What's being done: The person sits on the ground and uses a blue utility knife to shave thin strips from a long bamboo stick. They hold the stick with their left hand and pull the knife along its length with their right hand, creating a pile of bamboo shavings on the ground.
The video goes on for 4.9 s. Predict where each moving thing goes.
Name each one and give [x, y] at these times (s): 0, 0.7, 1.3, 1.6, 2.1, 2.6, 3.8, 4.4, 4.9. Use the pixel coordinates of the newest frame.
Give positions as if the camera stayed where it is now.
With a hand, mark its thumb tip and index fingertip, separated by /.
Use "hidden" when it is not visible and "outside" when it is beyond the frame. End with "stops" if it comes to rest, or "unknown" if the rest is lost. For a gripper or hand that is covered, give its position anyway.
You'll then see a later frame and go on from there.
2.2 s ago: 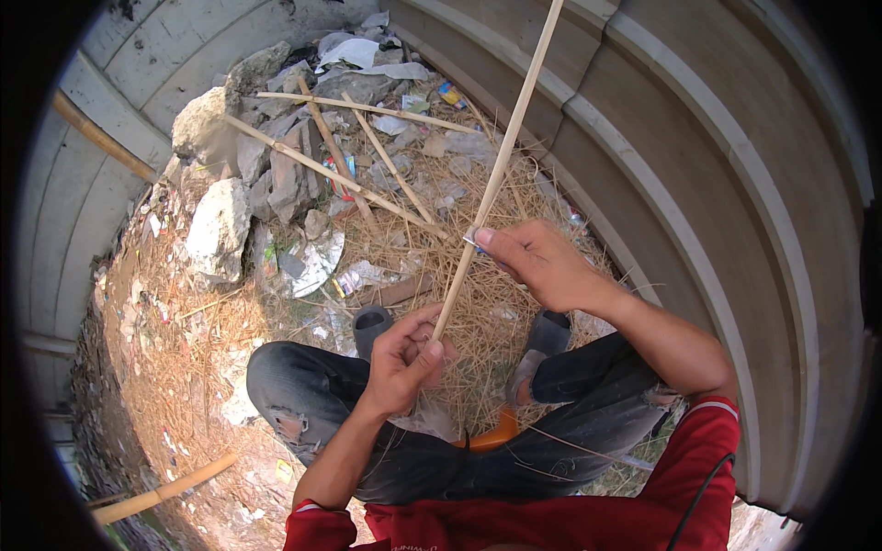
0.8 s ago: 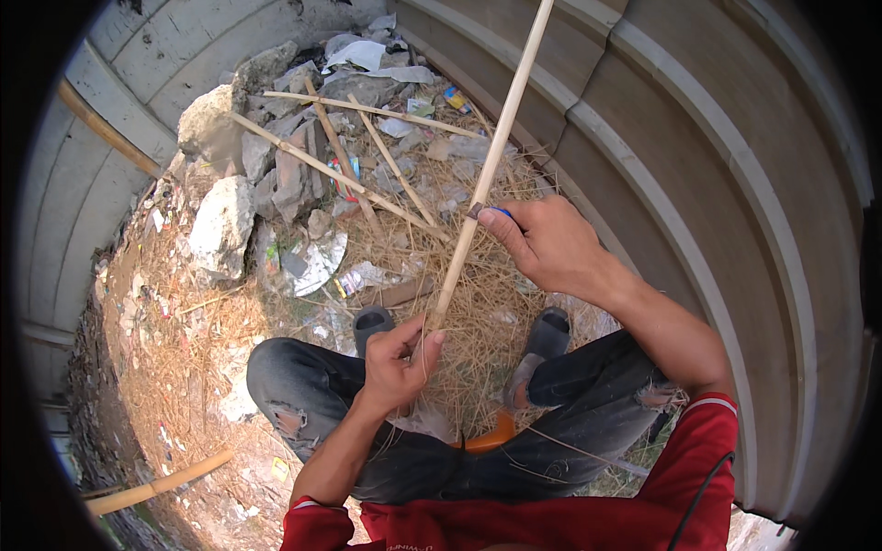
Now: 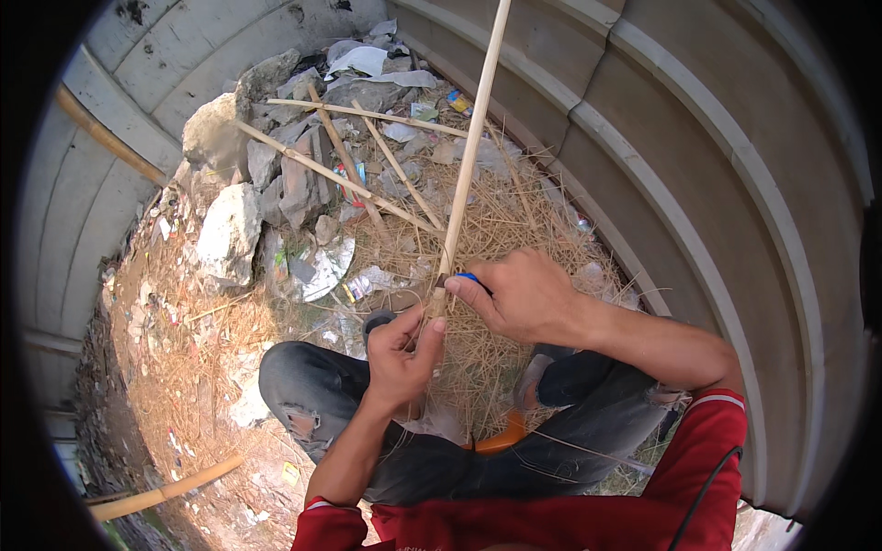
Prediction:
long bamboo stick: [464, 179] [486, 187] [456, 185] [480, 184] [486, 185] [486, 192] [484, 193] [469, 188] [457, 192]
blue utility knife: [470, 280] [484, 280] [500, 247] [524, 186] [530, 172] [526, 163] [523, 148] [492, 189] [453, 292]
left hand: [441, 322]/[443, 307] [453, 327]/[447, 307] [432, 317]/[449, 303] [439, 327]/[466, 312] [441, 335]/[468, 320] [443, 336]/[469, 321] [444, 332]/[468, 318] [432, 325]/[457, 312] [427, 320]/[448, 301]
right hand: [461, 259]/[489, 266] [459, 302]/[473, 294] [482, 257]/[499, 260] [507, 188]/[523, 206] [514, 171]/[530, 196] [504, 164]/[523, 193] [500, 157]/[513, 179] [475, 193]/[493, 209] [441, 292]/[459, 292]

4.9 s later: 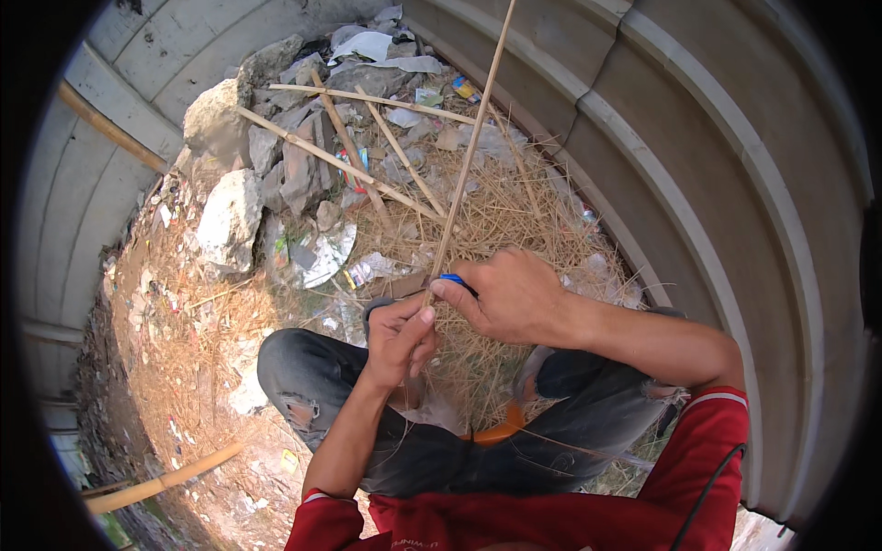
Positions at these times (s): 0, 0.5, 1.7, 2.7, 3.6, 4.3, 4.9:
long bamboo stick: [462, 179] [465, 179] [490, 180] [471, 179] [470, 176] [466, 172] [470, 164]
blue utility knife: [456, 282] [513, 222] [525, 175] [480, 260] [488, 285] [473, 262] [480, 264]
left hand: [429, 310]/[450, 291] [457, 318]/[444, 288] [465, 321]/[451, 294] [454, 314]/[446, 286] [450, 312]/[435, 279] [453, 311]/[444, 282] [456, 308]/[444, 280]
right hand: [444, 282]/[462, 282] [476, 244]/[499, 248] [508, 178]/[528, 206] [461, 272]/[486, 284] [474, 316]/[496, 309] [454, 264]/[477, 275] [463, 276]/[465, 262]

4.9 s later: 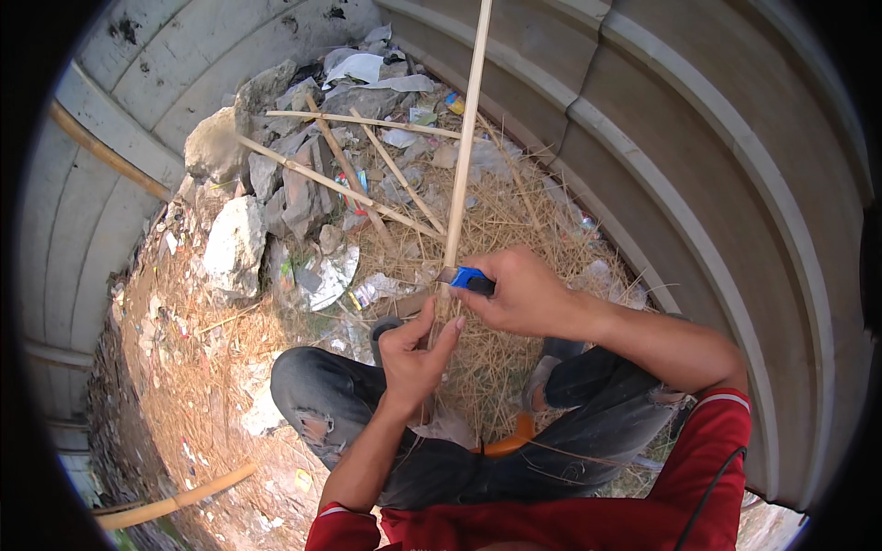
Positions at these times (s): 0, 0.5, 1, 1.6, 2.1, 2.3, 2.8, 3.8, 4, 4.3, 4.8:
long bamboo stick: [460, 183] [463, 175] [463, 177] [453, 179] [479, 184] [486, 183] [470, 185] [468, 189] [460, 196] [475, 190] [469, 195]
blue utility knife: [474, 281] [471, 280] [470, 272] [471, 289] [515, 224] [528, 206] [479, 283] [460, 312] [472, 272] [474, 277] [478, 285]
left hand: [455, 325]/[442, 298] [457, 325]/[441, 302] [456, 326]/[438, 300] [451, 324]/[437, 297] [451, 345]/[465, 320] [453, 346]/[476, 325] [436, 333]/[465, 325] [434, 345]/[451, 321] [431, 336]/[449, 311] [436, 351]/[453, 326] [446, 345]/[447, 310]
right hand: [458, 294]/[460, 280] [460, 306]/[464, 291] [455, 285]/[465, 276] [452, 319]/[463, 299] [469, 219]/[473, 231] [485, 197]/[489, 214] [459, 289]/[479, 282] [439, 325]/[483, 313] [447, 284]/[493, 278] [532, 133]/[563, 173] [466, 299]/[498, 289]

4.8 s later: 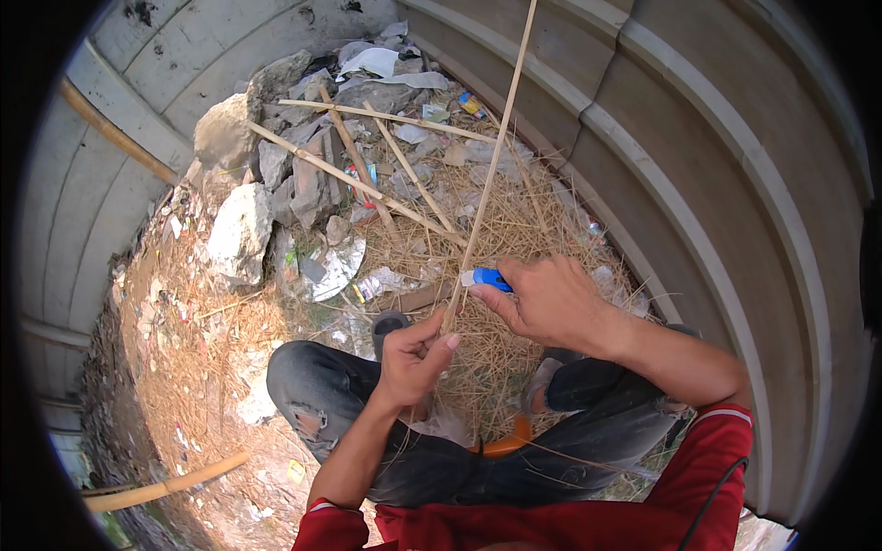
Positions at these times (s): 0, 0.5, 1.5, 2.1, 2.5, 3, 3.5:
long bamboo stick: [487, 190] [491, 190] [493, 185] [503, 187] [498, 193] [497, 187] [516, 199]
blue utility knife: [492, 280] [532, 204] [509, 238] [611, 118] [507, 265] [598, 123] [525, 239]
left hand: [454, 339]/[458, 303] [455, 346]/[456, 314] [466, 342]/[457, 316] [469, 354]/[456, 321] [465, 353]/[453, 321] [462, 359]/[457, 326] [470, 376]/[491, 341]
right hand: [479, 292]/[511, 285] [515, 211]/[541, 215] [493, 252]/[526, 248] [586, 118]/[603, 148] [490, 277]/[520, 272] [591, 131]/[593, 158] [484, 257]/[485, 249]

